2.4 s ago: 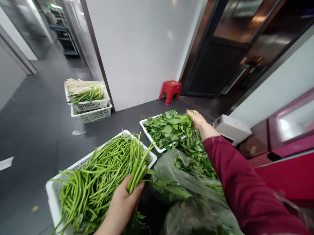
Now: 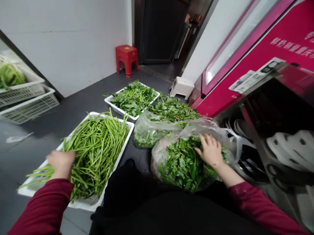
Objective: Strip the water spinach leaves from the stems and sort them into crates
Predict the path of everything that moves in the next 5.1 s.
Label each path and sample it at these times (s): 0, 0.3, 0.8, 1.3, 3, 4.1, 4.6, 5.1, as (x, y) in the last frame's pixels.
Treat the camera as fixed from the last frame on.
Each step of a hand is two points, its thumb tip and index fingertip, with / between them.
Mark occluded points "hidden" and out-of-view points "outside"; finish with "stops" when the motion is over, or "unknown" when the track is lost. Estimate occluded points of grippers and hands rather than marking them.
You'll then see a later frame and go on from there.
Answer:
large clear plastic bag of leaves: (192, 159) (196, 159) (198, 155) (201, 159) (201, 160) hidden (203, 161) (201, 157)
clear plastic bag of whole water spinach: (157, 130) (157, 130) (157, 130) (171, 124) (178, 123) (177, 120) stops
bunch of long leafy water spinach: hidden hidden (173, 125) (173, 125) (177, 121) (176, 125) (175, 126) (171, 111)
right hand: (197, 148)/(200, 137) (191, 164)/(187, 155) (172, 137)/(166, 130) (181, 146)/(180, 149) (181, 144)/(179, 146) unknown

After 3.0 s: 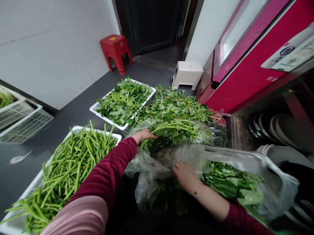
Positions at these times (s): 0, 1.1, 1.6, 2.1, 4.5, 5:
large clear plastic bag of leaves: (213, 181) hidden (215, 181) (215, 178) outside (199, 224)
clear plastic bag of whole water spinach: (169, 142) (164, 144) (164, 147) (159, 147) hidden hidden
bunch of long leafy water spinach: (174, 131) (172, 137) (171, 139) (160, 122) hidden hidden
left hand: (156, 139)/(153, 136) (161, 151)/(158, 140) (154, 149)/(156, 144) (143, 134)/(148, 127) unknown

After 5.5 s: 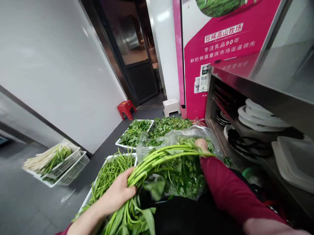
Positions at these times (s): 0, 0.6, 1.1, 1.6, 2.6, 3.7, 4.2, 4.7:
large clear plastic bag of leaves: (183, 164) (183, 163) (186, 162) (186, 162) (188, 164) (185, 158) (186, 161) (186, 161)
bunch of long leafy water spinach: (142, 173) (134, 165) (140, 169) (135, 179) (133, 189) (128, 177) (121, 157) (137, 157)
left hand: (136, 183)/(145, 169) (128, 176)/(136, 159) (133, 181)/(141, 163) (125, 187)/(136, 168) (131, 191)/(141, 173) (128, 180)/(142, 176) (116, 163)/(121, 150) (130, 164)/(131, 157)
right hand: (188, 141)/(191, 141) (175, 143)/(176, 146) (165, 156)/(165, 157) (189, 143)/(190, 138) (190, 139)/(191, 144) (175, 160)/(179, 164) (183, 149)/(185, 147) unknown

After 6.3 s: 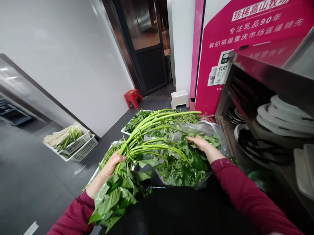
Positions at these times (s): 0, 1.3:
right hand: (191, 132)/(190, 134) (191, 139)/(193, 140)

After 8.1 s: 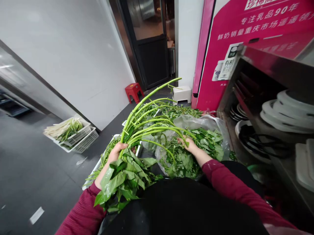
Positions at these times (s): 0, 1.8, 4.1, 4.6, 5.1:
bunch of long leafy water spinach: (132, 142) (138, 144) (137, 150) (128, 146) (131, 146)
left hand: (128, 146)/(132, 145) (136, 147)/(138, 148) (135, 158)/(135, 152) (123, 154)/(124, 149) (126, 151)/(127, 150)

